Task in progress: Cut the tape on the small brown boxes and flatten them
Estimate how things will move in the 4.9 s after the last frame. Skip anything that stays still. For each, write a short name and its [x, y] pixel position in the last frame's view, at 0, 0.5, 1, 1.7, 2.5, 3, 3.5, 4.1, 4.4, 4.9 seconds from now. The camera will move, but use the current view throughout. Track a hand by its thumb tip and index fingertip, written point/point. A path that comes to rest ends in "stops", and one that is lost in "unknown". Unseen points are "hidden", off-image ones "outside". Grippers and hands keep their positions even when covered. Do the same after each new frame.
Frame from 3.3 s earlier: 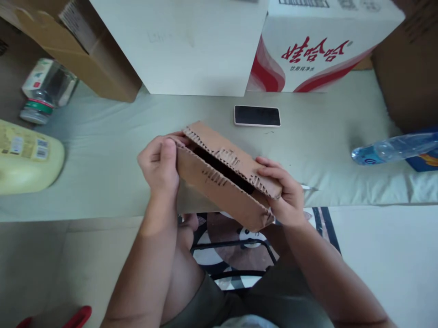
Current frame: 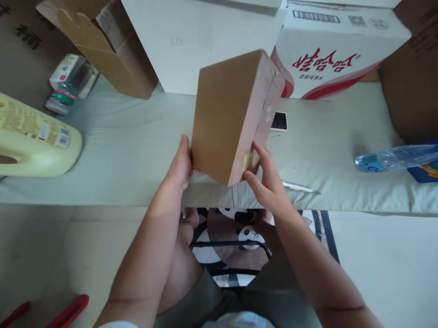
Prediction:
small brown box with yellowish tape: [234, 117] [232, 137] [224, 139] [230, 140] [235, 140] [233, 141] [235, 142] [232, 140] stops
white utility knife: [298, 188] [298, 188] [298, 188] [290, 183] [349, 161] [289, 176] [290, 182] [299, 180] [299, 181] [301, 183]
left hand: [187, 130]/[204, 153] [206, 142]/[209, 148] [210, 140]/[197, 119] [212, 140]/[214, 132] [214, 145]/[218, 135] stops
right hand: [245, 173]/[248, 145] [257, 166]/[254, 154] [258, 166]/[249, 153] [290, 185]/[285, 179] [348, 153]/[353, 162] [288, 168]/[279, 174] [291, 170]/[275, 185] [303, 167]/[287, 183] [306, 173]/[292, 185] unknown

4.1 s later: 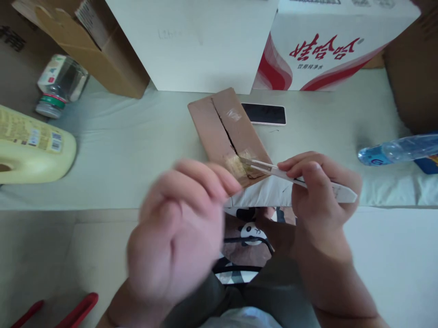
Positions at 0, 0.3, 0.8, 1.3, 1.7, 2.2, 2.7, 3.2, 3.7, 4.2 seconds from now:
small brown box with yellowish tape: [229, 138] [229, 138] [229, 138] [229, 138] [232, 138] [231, 139] [232, 139] [226, 134] [214, 140] [228, 136]
white utility knife: [298, 179] [296, 180] [299, 182] [302, 185] [296, 187] [290, 195] [324, 197] [337, 193] [324, 188] [312, 183]

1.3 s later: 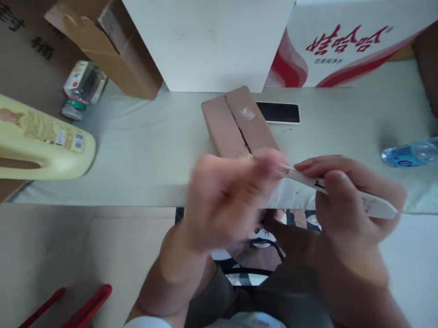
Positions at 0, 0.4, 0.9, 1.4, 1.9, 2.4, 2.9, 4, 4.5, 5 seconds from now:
small brown box with yellowish tape: [238, 126] [246, 136] [244, 137] [245, 137] [240, 132] [225, 139] [239, 135] [257, 140] [235, 156] [245, 187]
white utility knife: [325, 187] [316, 189] [310, 196] [349, 200] [365, 196] [327, 185] [311, 180] stops
right hand: [323, 171]/[303, 183] [320, 177]/[296, 182] [309, 187]/[292, 194] [347, 189]/[324, 195] [424, 182]/[376, 193] [280, 165]/[292, 147] [265, 175]/[267, 155] [312, 156]/[300, 162] [314, 160]/[296, 170] [300, 165]/[288, 165]

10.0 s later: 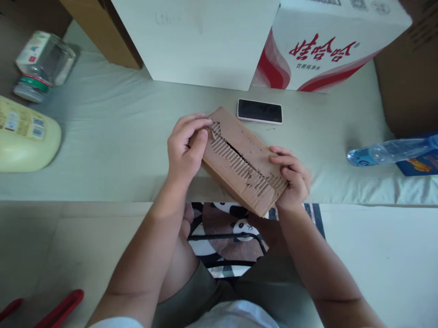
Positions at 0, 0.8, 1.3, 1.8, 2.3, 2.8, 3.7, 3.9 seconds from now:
small brown box with torn flaps: [237, 161] [225, 120] [240, 110] [227, 135] [223, 139] stops
white utility knife: [289, 176] [289, 176] [289, 176] [289, 176] [289, 176] [276, 163] [358, 151] [354, 148]
left hand: [207, 129]/[213, 124] [167, 123]/[171, 121] unknown
right hand: [283, 172]/[269, 163] [268, 164]/[245, 155] [270, 171]/[272, 141] [259, 169]/[252, 154] [256, 172]/[247, 161] [270, 165]/[271, 153] [349, 143]/[344, 126] [414, 129]/[421, 123]

